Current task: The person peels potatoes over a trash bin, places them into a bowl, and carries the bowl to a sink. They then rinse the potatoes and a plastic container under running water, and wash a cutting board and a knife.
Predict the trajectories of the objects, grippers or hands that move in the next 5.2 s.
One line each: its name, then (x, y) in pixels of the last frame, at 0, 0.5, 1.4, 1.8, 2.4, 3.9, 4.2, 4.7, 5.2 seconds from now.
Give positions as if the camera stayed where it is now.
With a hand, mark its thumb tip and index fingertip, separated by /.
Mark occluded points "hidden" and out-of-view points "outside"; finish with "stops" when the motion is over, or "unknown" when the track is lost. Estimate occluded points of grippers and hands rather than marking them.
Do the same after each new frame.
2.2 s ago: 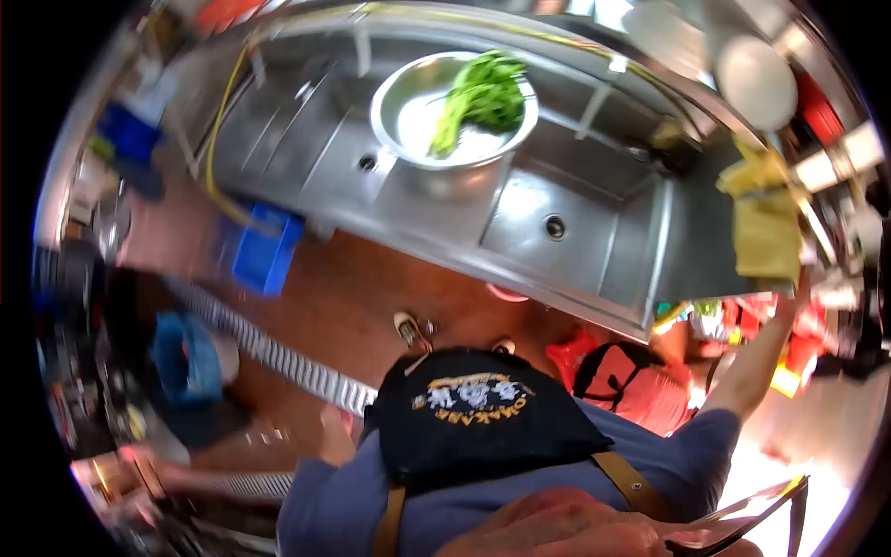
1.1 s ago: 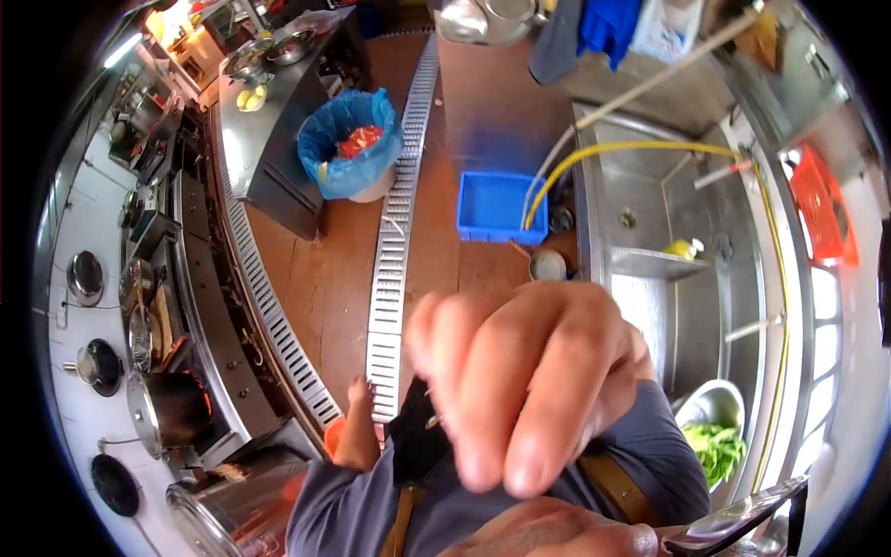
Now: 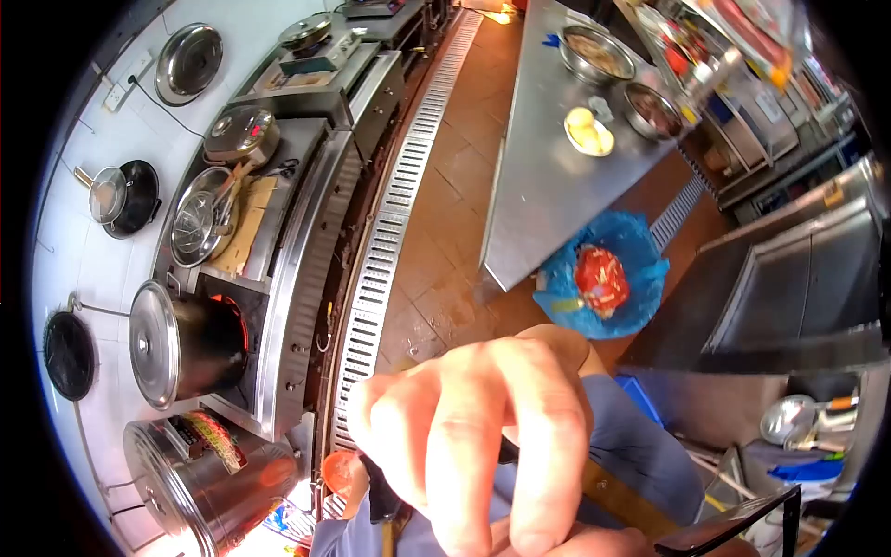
white bowl of peeled potatoes: (589, 132) (589, 132) (554, 96) (520, 24) outside (559, 6) (559, 6) (559, 6) (574, 9)
white rectangular plastic container: hidden hidden (577, 23) (577, 23) (577, 23) (578, 24) (592, 12) (617, 23) (674, 46)
left hand: (369, 426)/(373, 426) (316, 239)/(315, 245) (368, 114)/(368, 118) (450, 9)/(450, 11) (428, 21)/(426, 20) (570, 1)/(568, 1) (590, 4)/(593, 10) (616, 20)/(618, 24) (668, 41)/(669, 45)
right hand: (572, 505)/(530, 537) (508, 132)/(506, 132) (546, 118)/(551, 122) (519, 40)/(520, 41) (539, 10)/(542, 12) (571, 24)/(565, 26) (581, 11)/(576, 14) (558, 12)/(559, 18) (571, 19)/(569, 23)

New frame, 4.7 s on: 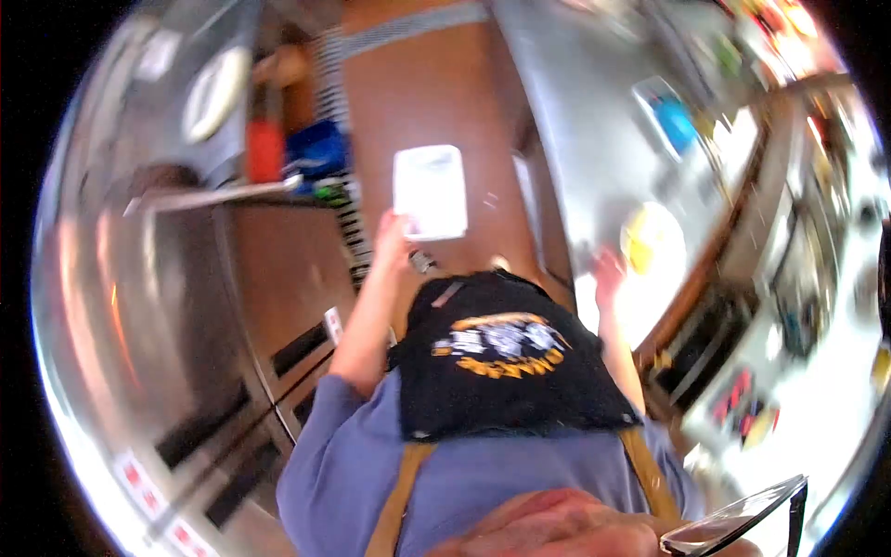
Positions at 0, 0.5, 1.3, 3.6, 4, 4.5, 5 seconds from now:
white bowl of peeled potatoes: (651, 242) (621, 221) outside (184, 85) stops
white rectangular plastic container: (430, 192) (262, 124) (202, 118) (249, 33) (239, 38) (227, 32) (243, 18)
left hand: (408, 216)/(406, 208) (258, 144)/(257, 147) (203, 126)/(204, 138) (250, 33)/(250, 40) (242, 35)/(243, 44) (231, 28)/(228, 39) (238, 26)/(243, 25)
right hand: (617, 257)/(609, 246) (606, 217)/(604, 213) outside (161, 14)/(158, 18) (218, 33)/(219, 34) (148, 16)/(145, 17) unknown

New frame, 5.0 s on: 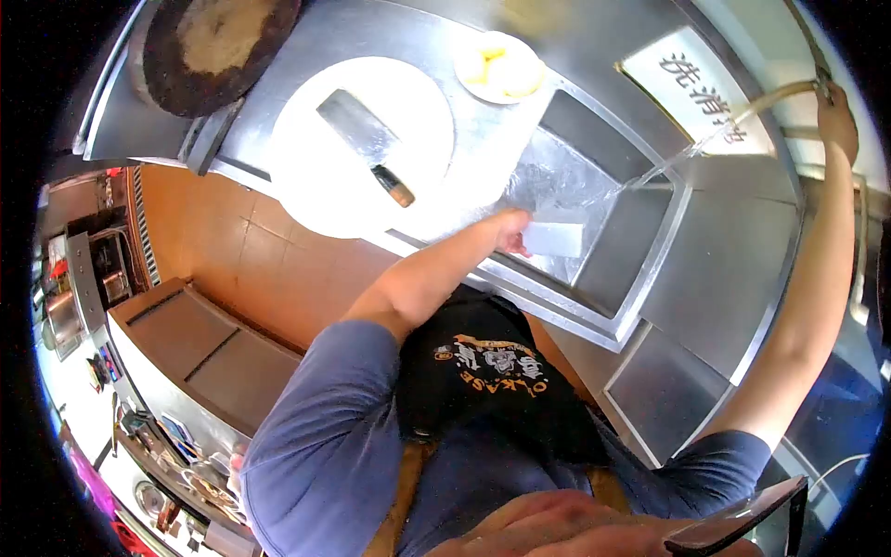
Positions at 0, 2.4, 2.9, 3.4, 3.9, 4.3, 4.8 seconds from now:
white bowl of peeled potatoes: (498, 67) (498, 67) (498, 67) (521, 86) (541, 223) stops
white rectangular plastic container: (553, 238) (321, 84) stops
large peeled potato: (515, 72) hidden (579, 206) (536, 240) (418, 217) (433, 221) (566, 215)

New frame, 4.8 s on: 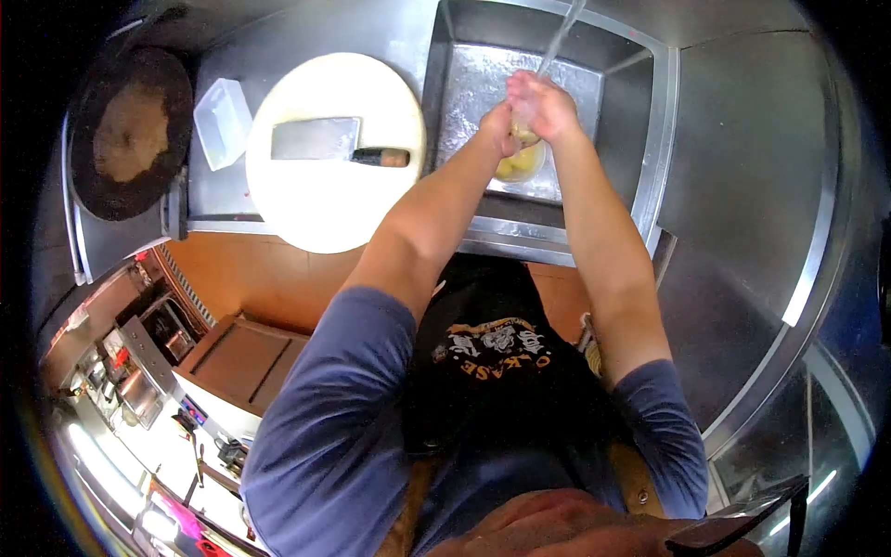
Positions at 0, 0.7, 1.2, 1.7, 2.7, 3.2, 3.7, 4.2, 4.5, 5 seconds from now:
large peeled potato: (523, 128) (510, 114) (277, 165) (232, 242) (216, 204) stops
cleaver with wooden handle: (329, 142) (329, 142) (329, 142) (293, 215) (525, 111) (549, 136) (653, 179) (659, 247) (665, 232) (635, 143)
round white cutting board: (336, 152) (336, 152) (336, 152) (336, 152) (337, 149) (317, 168) (467, 120) (542, 107) (542, 96) (541, 100)
left hand: (520, 97)/(528, 101) (497, 98)/(515, 107) (258, 170)/(275, 157) (218, 248)/(224, 237) (327, 238)/(340, 236) (287, 258)/(290, 233) (427, 158)/(430, 140) (526, 96)/(522, 91) (507, 70)/(513, 78) (518, 95)/(520, 99)
right hand: (528, 76)/(519, 76) (550, 77)/(543, 74) (455, 143)/(458, 130) (343, 229)/(350, 217) (537, 110)/(535, 120) (556, 146)/(555, 152) (647, 213)/(641, 208) (645, 277)/(645, 265) (643, 278)/(643, 266) (643, 211)/(648, 183)

